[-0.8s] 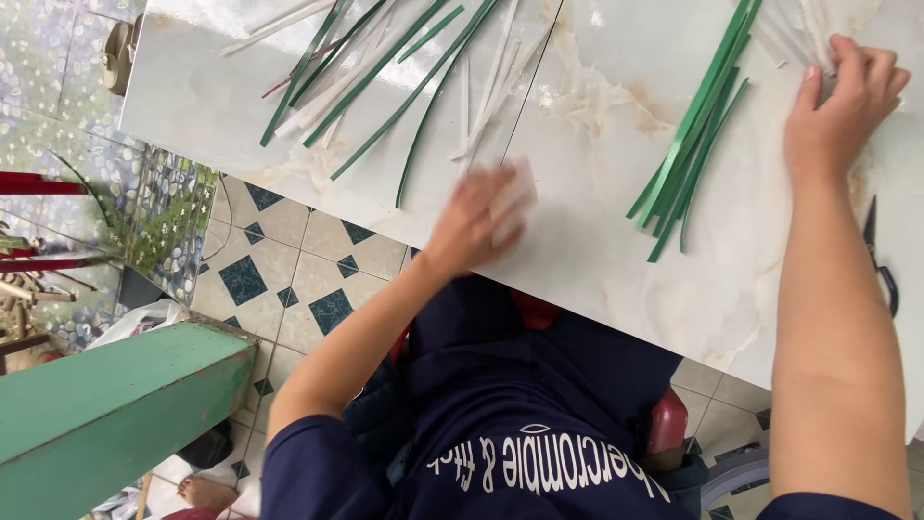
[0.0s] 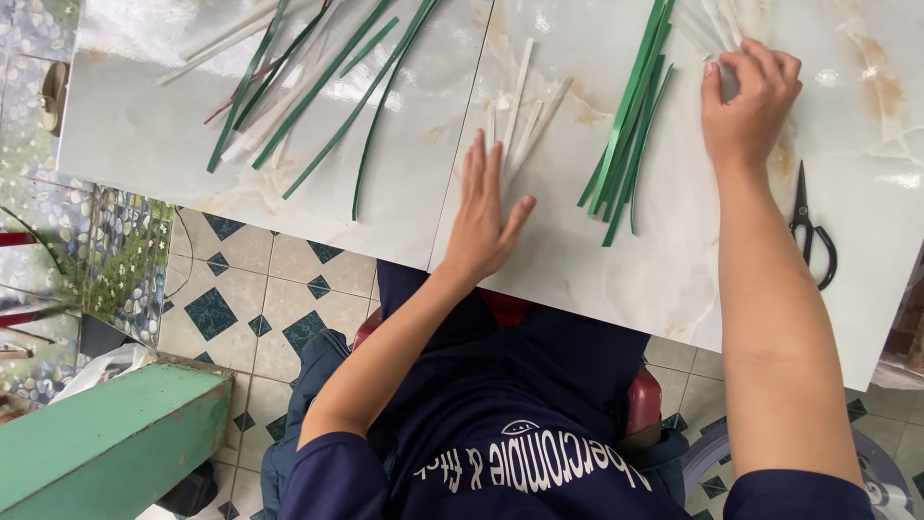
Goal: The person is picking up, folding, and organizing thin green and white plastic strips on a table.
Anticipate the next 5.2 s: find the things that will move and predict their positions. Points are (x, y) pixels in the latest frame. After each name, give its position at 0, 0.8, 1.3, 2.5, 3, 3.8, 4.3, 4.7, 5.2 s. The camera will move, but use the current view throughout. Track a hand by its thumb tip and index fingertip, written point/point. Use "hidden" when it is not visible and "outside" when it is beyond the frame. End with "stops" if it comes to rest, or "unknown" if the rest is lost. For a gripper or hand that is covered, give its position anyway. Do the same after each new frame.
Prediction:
bunch of short translucent plastic strips: (712, 30) (746, 30) (737, 82) hidden hidden (618, 294) (584, 269) (556, 263) (543, 264)
left hand: (530, 199)/(496, 142) (437, 341)/(407, 293) (442, 333)/(409, 287) (446, 334)/(416, 286) (529, 322)/(565, 309) (582, 316)/(586, 304) (541, 286)/(565, 318) (527, 282)/(550, 273) (513, 271)/(541, 269)
right hand: (713, 62)/(721, 59) (739, 43)/(771, 24) (733, 53)/(748, 47) (770, 82)/(776, 66) (773, 310)/(712, 292) (653, 267)/(605, 307) (562, 263)/(569, 245) (558, 257)/(547, 246) (559, 268)/(550, 233)

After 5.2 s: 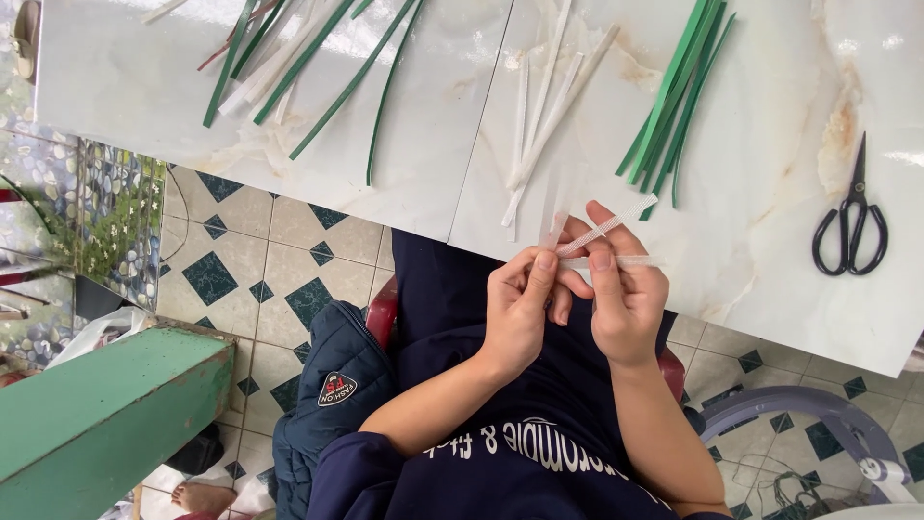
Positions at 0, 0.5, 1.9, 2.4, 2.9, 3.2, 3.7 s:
bunch of short translucent plastic strips: (585, 246) (604, 240) (571, 227) (564, 225) (495, 201) (343, 83) hidden
left hand: (550, 253)/(580, 251) (569, 257)/(590, 268) (548, 234)/(565, 231) (545, 227)/(562, 224) (506, 211)/(521, 212) (355, 114)/(379, 139) (329, 13)/outside
right hand: (603, 251)/(593, 212) (598, 231)/(585, 227) (571, 220)/(564, 217) (576, 218)/(569, 214) (564, 229)/(568, 204) (607, 251)/(607, 233) (624, 241)/(624, 229)

